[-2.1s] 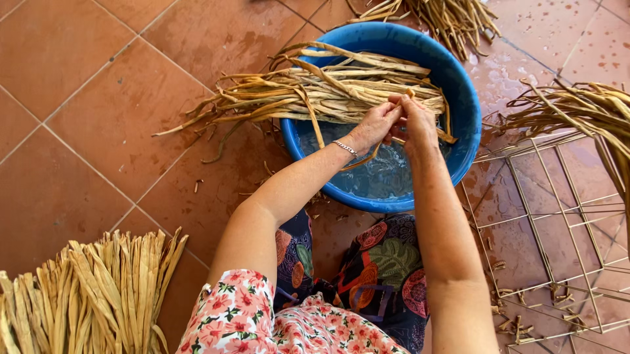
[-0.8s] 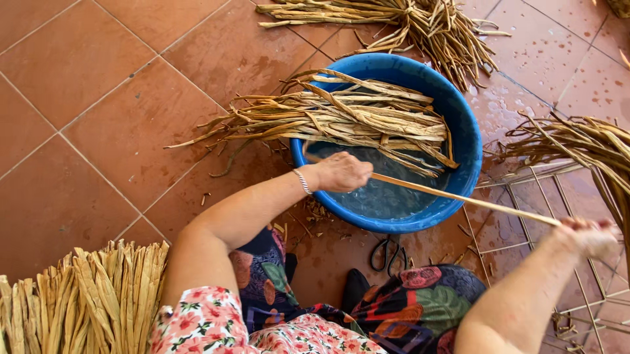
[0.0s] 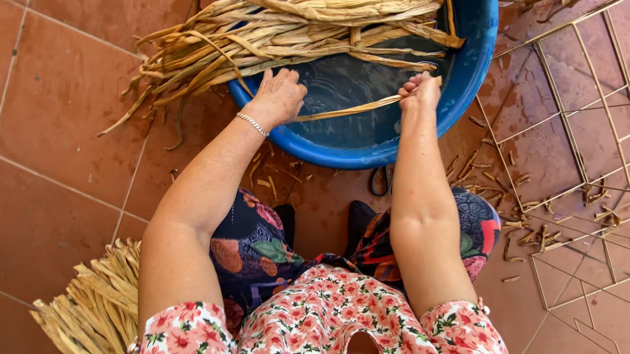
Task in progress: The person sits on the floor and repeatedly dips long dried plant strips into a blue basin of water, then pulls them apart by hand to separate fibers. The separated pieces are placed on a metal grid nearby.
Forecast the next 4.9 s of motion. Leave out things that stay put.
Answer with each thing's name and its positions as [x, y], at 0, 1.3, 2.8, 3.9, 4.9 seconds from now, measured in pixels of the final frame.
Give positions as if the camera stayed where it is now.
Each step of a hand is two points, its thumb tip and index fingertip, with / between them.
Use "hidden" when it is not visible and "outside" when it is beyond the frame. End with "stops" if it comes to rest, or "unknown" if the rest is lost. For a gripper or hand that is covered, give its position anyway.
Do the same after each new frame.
bunch of long dried plant strips: [345, 111] [382, 67] [425, 89] [363, 95] [377, 82]
left hand: [300, 104]/[298, 98] [385, 17]/[389, 19] [301, 103]/[300, 102] [339, 57]/[335, 60] [387, 41]/[385, 49]
right hand: [430, 57]/[421, 64] outside/[377, 3] outside [411, 14]/[396, 18] outside

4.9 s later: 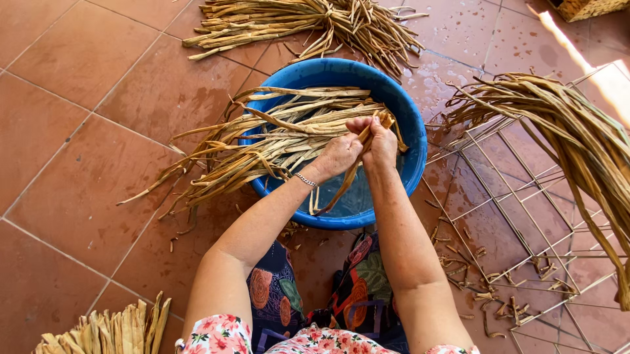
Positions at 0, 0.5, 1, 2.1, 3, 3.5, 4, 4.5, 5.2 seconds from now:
bunch of long dried plant strips: [352, 169] [400, 167] [426, 179] [352, 190] [350, 186] [358, 178] [358, 179] [346, 181] [399, 166]
left hand: [357, 142]/[357, 148] [363, 177]/[356, 178] [336, 182]/[332, 184] [298, 218]/[299, 201] [338, 148]/[332, 134] [348, 137]/[349, 139] [342, 135]/[347, 142] [349, 132]/[354, 133] [364, 181]/[360, 181]
right hand: [380, 113]/[371, 116] [470, 123]/[464, 126] [561, 160]/[549, 158] [390, 147]/[384, 151] [343, 135]/[349, 136] [354, 119]/[361, 120] [367, 116]/[358, 121] [357, 122]/[348, 124] [482, 122]/[472, 124]

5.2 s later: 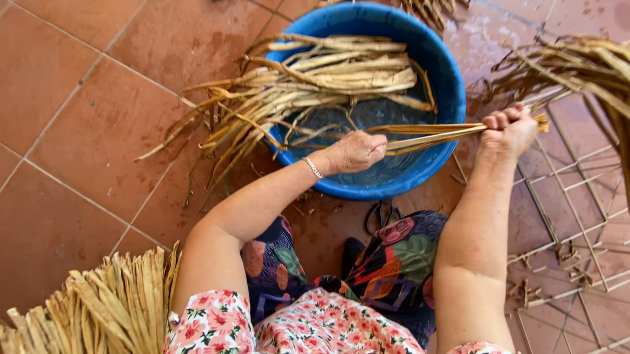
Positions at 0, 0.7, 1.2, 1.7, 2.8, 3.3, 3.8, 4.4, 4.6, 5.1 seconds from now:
bunch of long dried plant strips: [428, 136] [433, 146] [418, 130] [398, 137] [374, 149] [372, 162] [390, 135] [373, 131] [370, 129] [398, 113]
left hand: [388, 150]/[383, 150] [337, 157]/[333, 155] [330, 136]/[338, 109] [335, 133]/[327, 131] [346, 109]/[351, 102] [339, 122]/[343, 115] [389, 76]/[386, 73] [379, 79]/[384, 90] [376, 83]/[381, 85] [391, 115]/[385, 121]

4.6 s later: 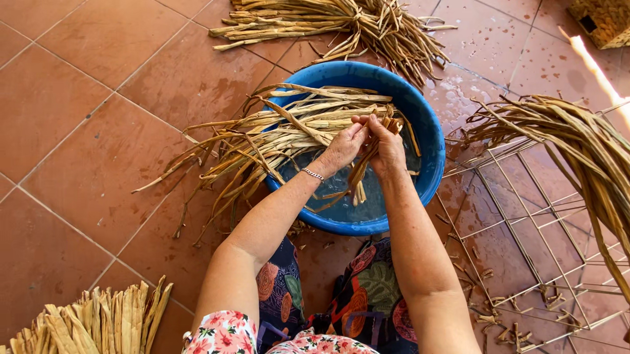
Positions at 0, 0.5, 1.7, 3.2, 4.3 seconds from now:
bunch of long dried plant strips: [360, 169] [386, 155] [443, 193] [400, 204] [359, 174]
left hand: [366, 129]/[370, 130] [380, 157]/[374, 162] [305, 183]/[309, 178] [368, 152]/[366, 149] [358, 126]/[357, 129]
right hand: [375, 117]/[362, 119] [417, 119]/[408, 122] [566, 183]/[553, 180] [402, 152]/[407, 153] [364, 119]/[357, 120]

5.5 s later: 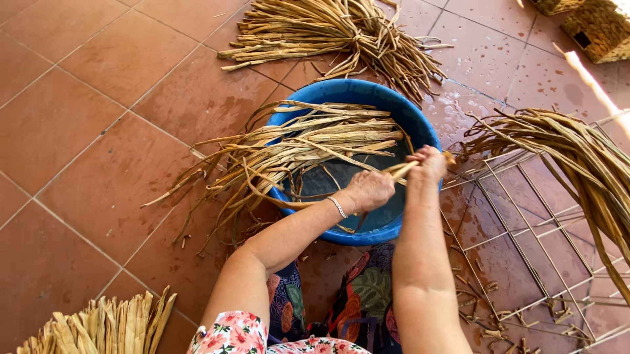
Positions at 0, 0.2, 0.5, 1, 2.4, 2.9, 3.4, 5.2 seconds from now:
bunch of long dried plant strips: [398, 172] [404, 179] [407, 189] [415, 203] [387, 209] [362, 209] [358, 208] [424, 197]
left hand: [392, 181]/[384, 182] [393, 192]/[386, 192] [379, 206]/[373, 204] [339, 213]/[334, 212] [328, 228]/[327, 221] [349, 189]/[352, 189] [365, 175]/[362, 176] [306, 198]/[307, 197]
right hand: [428, 139]/[429, 142] [444, 146]/[448, 151] [467, 161]/[468, 164] [519, 186]/[519, 188] [401, 158]/[407, 160] [404, 170]/[402, 180] [364, 160]/[365, 165] unknown

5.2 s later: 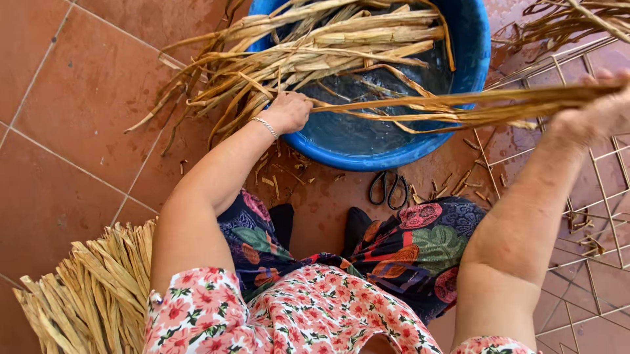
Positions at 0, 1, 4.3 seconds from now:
bunch of long dried plant strips: [453, 106] [408, 102] [493, 134]
left hand: [311, 111]/[311, 110] [361, 58]/[358, 63] [348, 119]/[348, 118]

